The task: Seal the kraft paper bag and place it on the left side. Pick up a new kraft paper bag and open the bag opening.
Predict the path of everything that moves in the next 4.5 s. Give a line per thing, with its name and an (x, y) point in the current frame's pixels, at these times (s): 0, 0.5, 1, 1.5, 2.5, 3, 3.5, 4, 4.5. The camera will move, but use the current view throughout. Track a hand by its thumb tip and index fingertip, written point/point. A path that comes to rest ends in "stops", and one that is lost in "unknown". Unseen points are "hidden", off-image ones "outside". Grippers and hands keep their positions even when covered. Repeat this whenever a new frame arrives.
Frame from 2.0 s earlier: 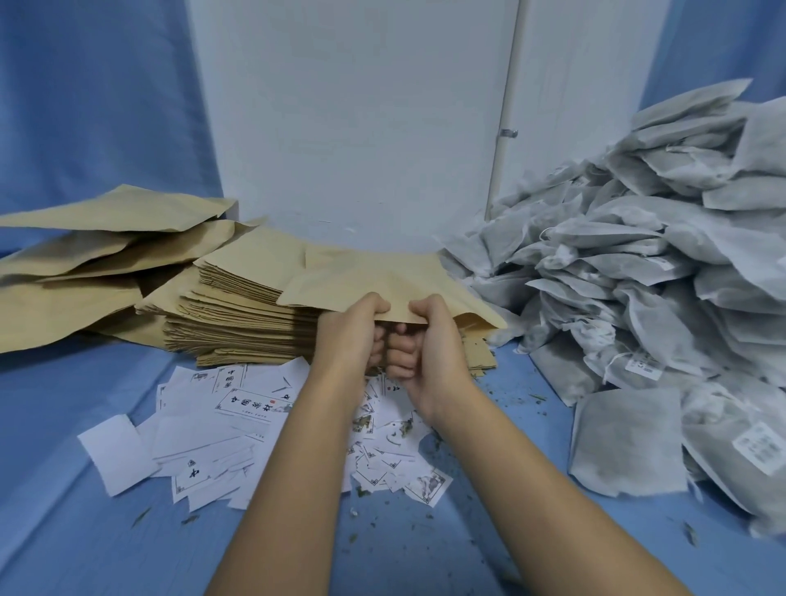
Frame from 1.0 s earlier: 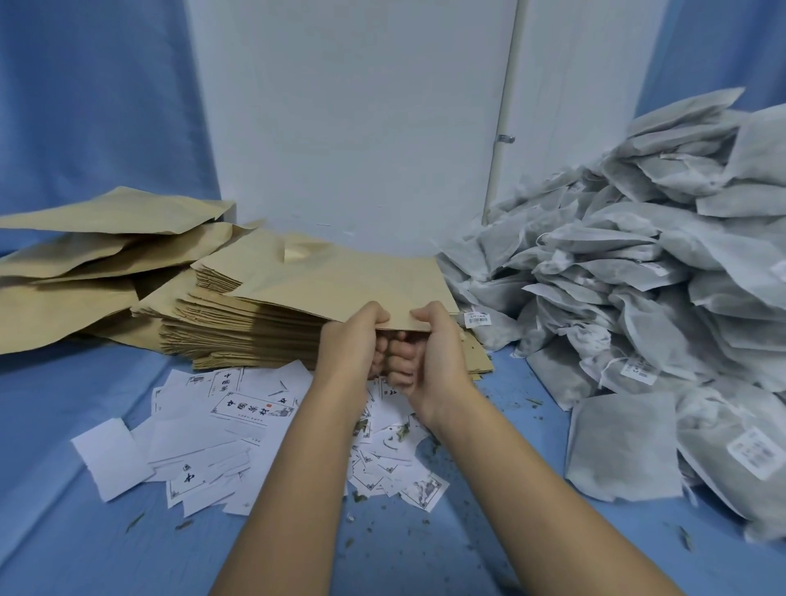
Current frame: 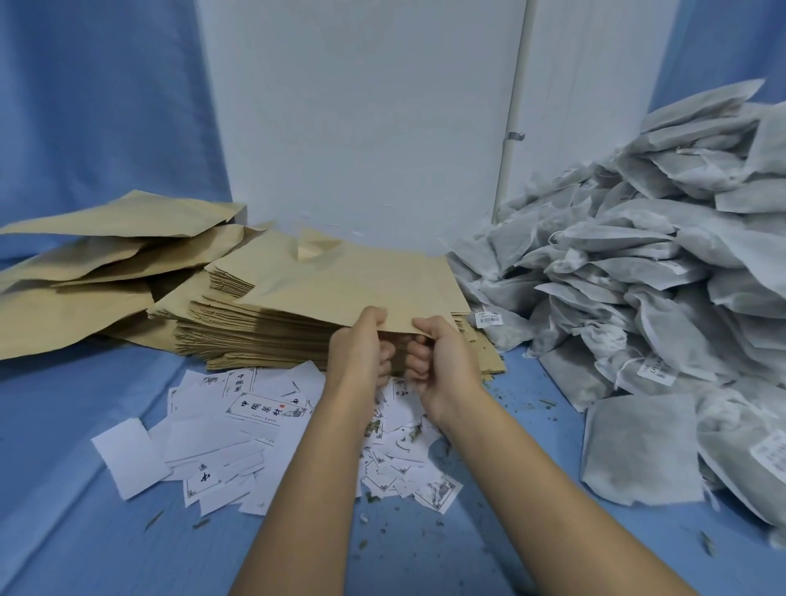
kraft paper bag: (354, 288) (373, 291) (382, 290) (345, 283) (133, 167) (115, 194) stops
kraft paper bag: hidden hidden hidden hidden (341, 273) (341, 273) (341, 273) (342, 286) (353, 286)
left hand: (385, 315)/(387, 339) (386, 317)/(383, 333) (374, 314)/(371, 327) (263, 310)/(290, 319) (130, 192)/(133, 184) (112, 202)/(86, 195) (306, 303)/(313, 289) (228, 296)/(259, 283) (272, 302)/(293, 282)
right hand: (410, 323)/(426, 339) (417, 322)/(433, 334) (424, 324)/(440, 337) (425, 326)/(432, 333) (175, 183)/(183, 187) (167, 218)/(165, 201) (339, 310)/(348, 306) (403, 321)/(388, 318) (416, 320)/(398, 297)

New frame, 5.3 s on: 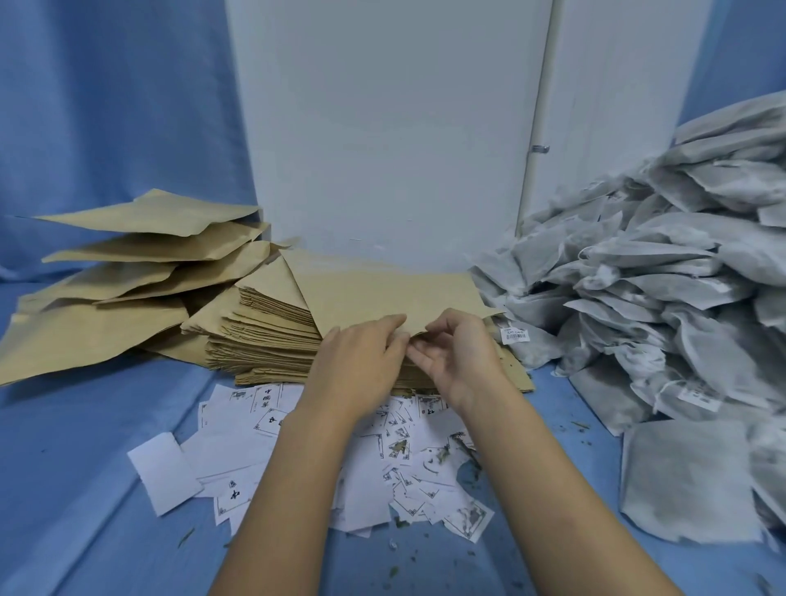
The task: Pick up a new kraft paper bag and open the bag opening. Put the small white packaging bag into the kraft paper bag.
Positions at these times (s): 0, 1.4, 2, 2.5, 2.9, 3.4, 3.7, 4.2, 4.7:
kraft paper bag: (387, 297) (395, 301) (429, 295) (366, 272) (376, 303) (377, 306) (408, 308) (456, 286) (473, 286)
small white sachet: hidden hidden hidden hidden hidden hidden hidden (633, 357) (609, 351)
left hand: (403, 326)/(406, 303) (392, 329)/(405, 302) (365, 331)/(366, 312) (362, 332)/(376, 302) (370, 348)/(367, 337) (340, 299)/(331, 281) (388, 301)/(389, 293) (401, 279)/(401, 271) (402, 279)/(409, 276)
right hand: (424, 334)/(423, 320) (405, 332)/(402, 321) (425, 321)/(439, 300) (438, 332)/(388, 287) (448, 323)/(431, 277) (434, 318)/(435, 279) (495, 299)/(476, 275) (603, 333)/(590, 342) (611, 338)/(587, 347)

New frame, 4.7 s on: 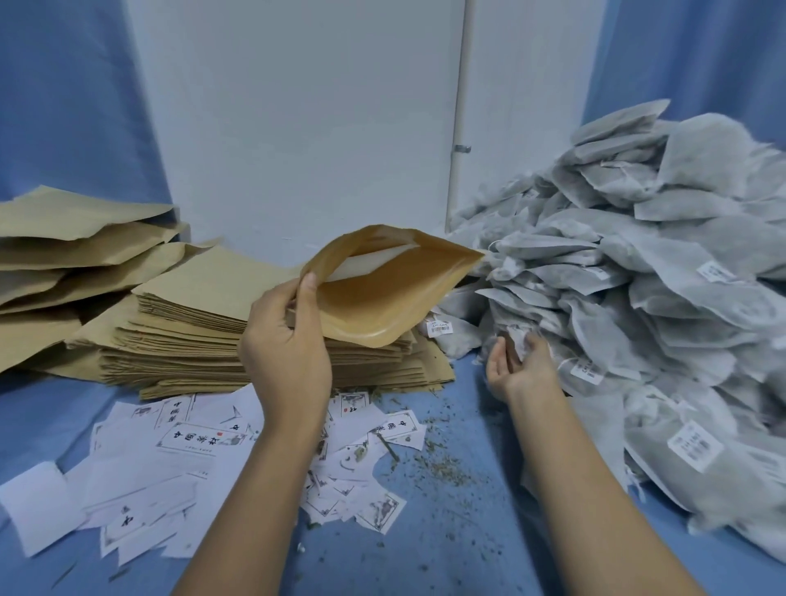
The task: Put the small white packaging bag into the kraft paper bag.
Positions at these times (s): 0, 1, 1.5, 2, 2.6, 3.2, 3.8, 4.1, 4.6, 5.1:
kraft paper bag: (378, 283) (365, 280) (365, 281) (363, 279) (314, 263) (338, 299) (355, 300) (364, 287) stops
small white sachet: (518, 338) (451, 322) (449, 337) (440, 334) (396, 351) (365, 307) (348, 292) (357, 279) (357, 285) (350, 282)
small white sachet: hidden hidden hidden hidden hidden hidden hidden (492, 324) (491, 322) (441, 319)
left hand: (304, 278)/(314, 275) (283, 273)/(298, 276) (282, 275)/(297, 278) (280, 276)/(295, 276) (252, 270)/(259, 255) (323, 300)/(326, 312) (305, 283)/(309, 283) (305, 278)/(307, 272) (302, 280)/(304, 275) (286, 277)/(295, 277)
right hand: (519, 326)/(501, 335) (460, 336)/(448, 339) (459, 326)/(446, 336) (440, 336)/(433, 326) (434, 316)/(423, 340) (376, 312)/(374, 305) (473, 317)/(459, 306) (481, 347)/(505, 308) (480, 335)/(513, 307) (441, 333)/(437, 300)

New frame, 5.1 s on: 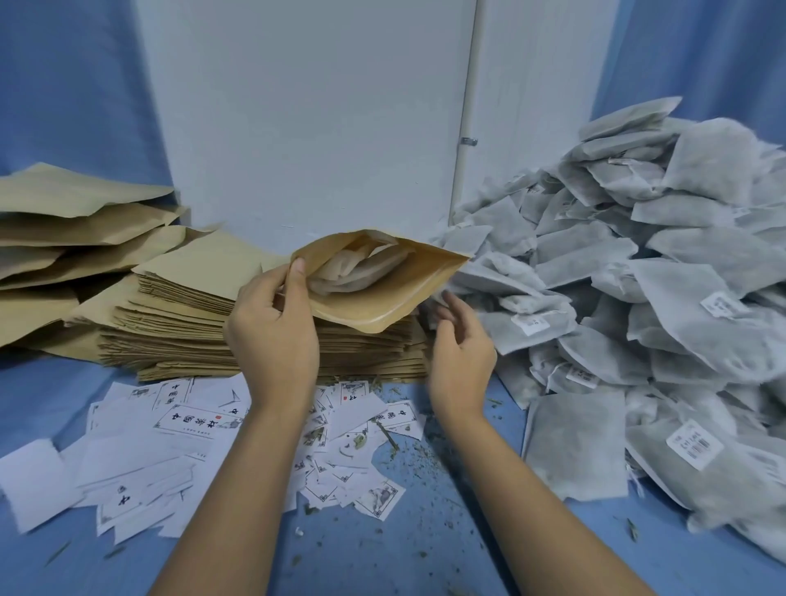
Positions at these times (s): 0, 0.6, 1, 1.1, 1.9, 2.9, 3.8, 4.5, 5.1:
kraft paper bag: (366, 278) (336, 256) (290, 270) (306, 278) (375, 284) (322, 242) (345, 276) (354, 278) (360, 283)
small white sachet: (356, 267) (325, 242) (296, 264) (306, 273) hidden hidden hidden hidden hidden
small white sachet: (445, 310) (436, 288) (397, 266) (382, 268) (373, 303) (310, 250) hidden hidden hidden
small white sachet: hidden hidden (425, 306) (425, 306) hidden (437, 307) (387, 295) (391, 305) (386, 302)
left hand: (291, 260)/(300, 261) (256, 249)/(265, 245) (269, 266)/(270, 263) (284, 270)/(284, 265) (333, 263)/(342, 285) (236, 254)/(258, 272) (337, 273)/(336, 276) (362, 283)/(363, 286) (355, 283)/(358, 282)
right hand: (444, 324)/(441, 290) (443, 289)/(454, 291) (454, 258)/(461, 250) (435, 261)/(446, 255) (380, 296)/(353, 310) (469, 326)/(469, 304) (421, 280)/(410, 253) (389, 314)/(394, 279) (410, 315)/(406, 290)

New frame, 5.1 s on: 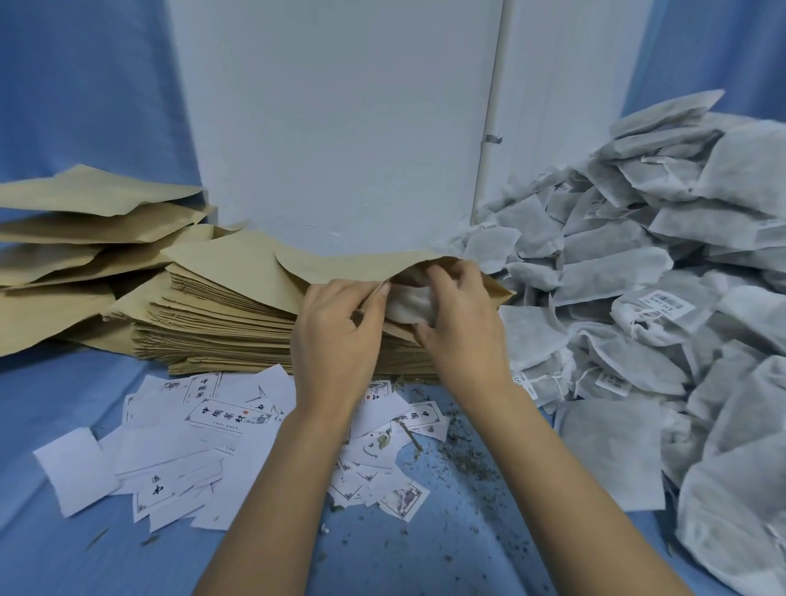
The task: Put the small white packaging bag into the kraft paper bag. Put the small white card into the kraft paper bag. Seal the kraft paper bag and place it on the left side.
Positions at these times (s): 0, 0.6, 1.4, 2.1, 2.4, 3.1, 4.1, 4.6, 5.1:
small white sachet: (411, 302) (395, 311) (396, 299) (396, 287) (389, 280) (381, 281) (400, 287) hidden hidden
small white card: hidden hidden hidden (424, 422) (423, 427) (396, 309) hidden hidden hidden
left hand: (381, 283)/(385, 282) (372, 283)/(378, 290) (370, 282)/(377, 284) (347, 287)/(351, 276) (338, 283)/(346, 275) (338, 283)/(344, 276) (334, 286)/(315, 289) (370, 313)/(371, 321) (362, 306)/(361, 319)
right hand: (435, 316)/(431, 290) (400, 313)/(384, 303) (397, 306)/(397, 313) (391, 370)/(393, 382) (383, 408)/(403, 401) (427, 275)/(413, 278) (358, 315)/(366, 384) (371, 310)/(366, 327) (378, 308)/(382, 321)

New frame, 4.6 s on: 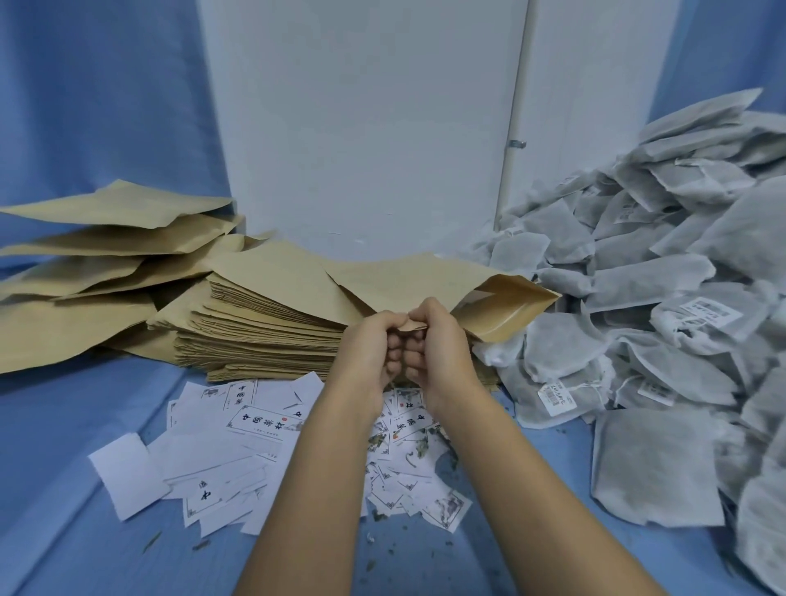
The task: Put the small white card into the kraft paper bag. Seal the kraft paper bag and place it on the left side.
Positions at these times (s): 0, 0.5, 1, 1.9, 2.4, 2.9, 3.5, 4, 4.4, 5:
kraft paper bag: (436, 292) (435, 292) (424, 292) (384, 292) (351, 292) (333, 289) (324, 291) (353, 294) (362, 295) (387, 296)
left hand: (406, 321)/(409, 329) (398, 314)/(399, 327) (382, 314)/(374, 324) (369, 314)/(368, 326) (373, 310)/(383, 324) (392, 317)/(395, 333) (374, 320)/(380, 333) (395, 320)/(404, 344) (379, 320)/(384, 336) (383, 322)/(381, 337)
right hand: (407, 318)/(404, 335) (414, 315)/(420, 329) (428, 316)/(435, 329) (422, 320)/(431, 332) (432, 322)/(447, 334) (414, 326)/(428, 335) (405, 327)/(413, 335) (406, 328)/(407, 346) (419, 325)/(429, 338) (419, 326)/(430, 334)

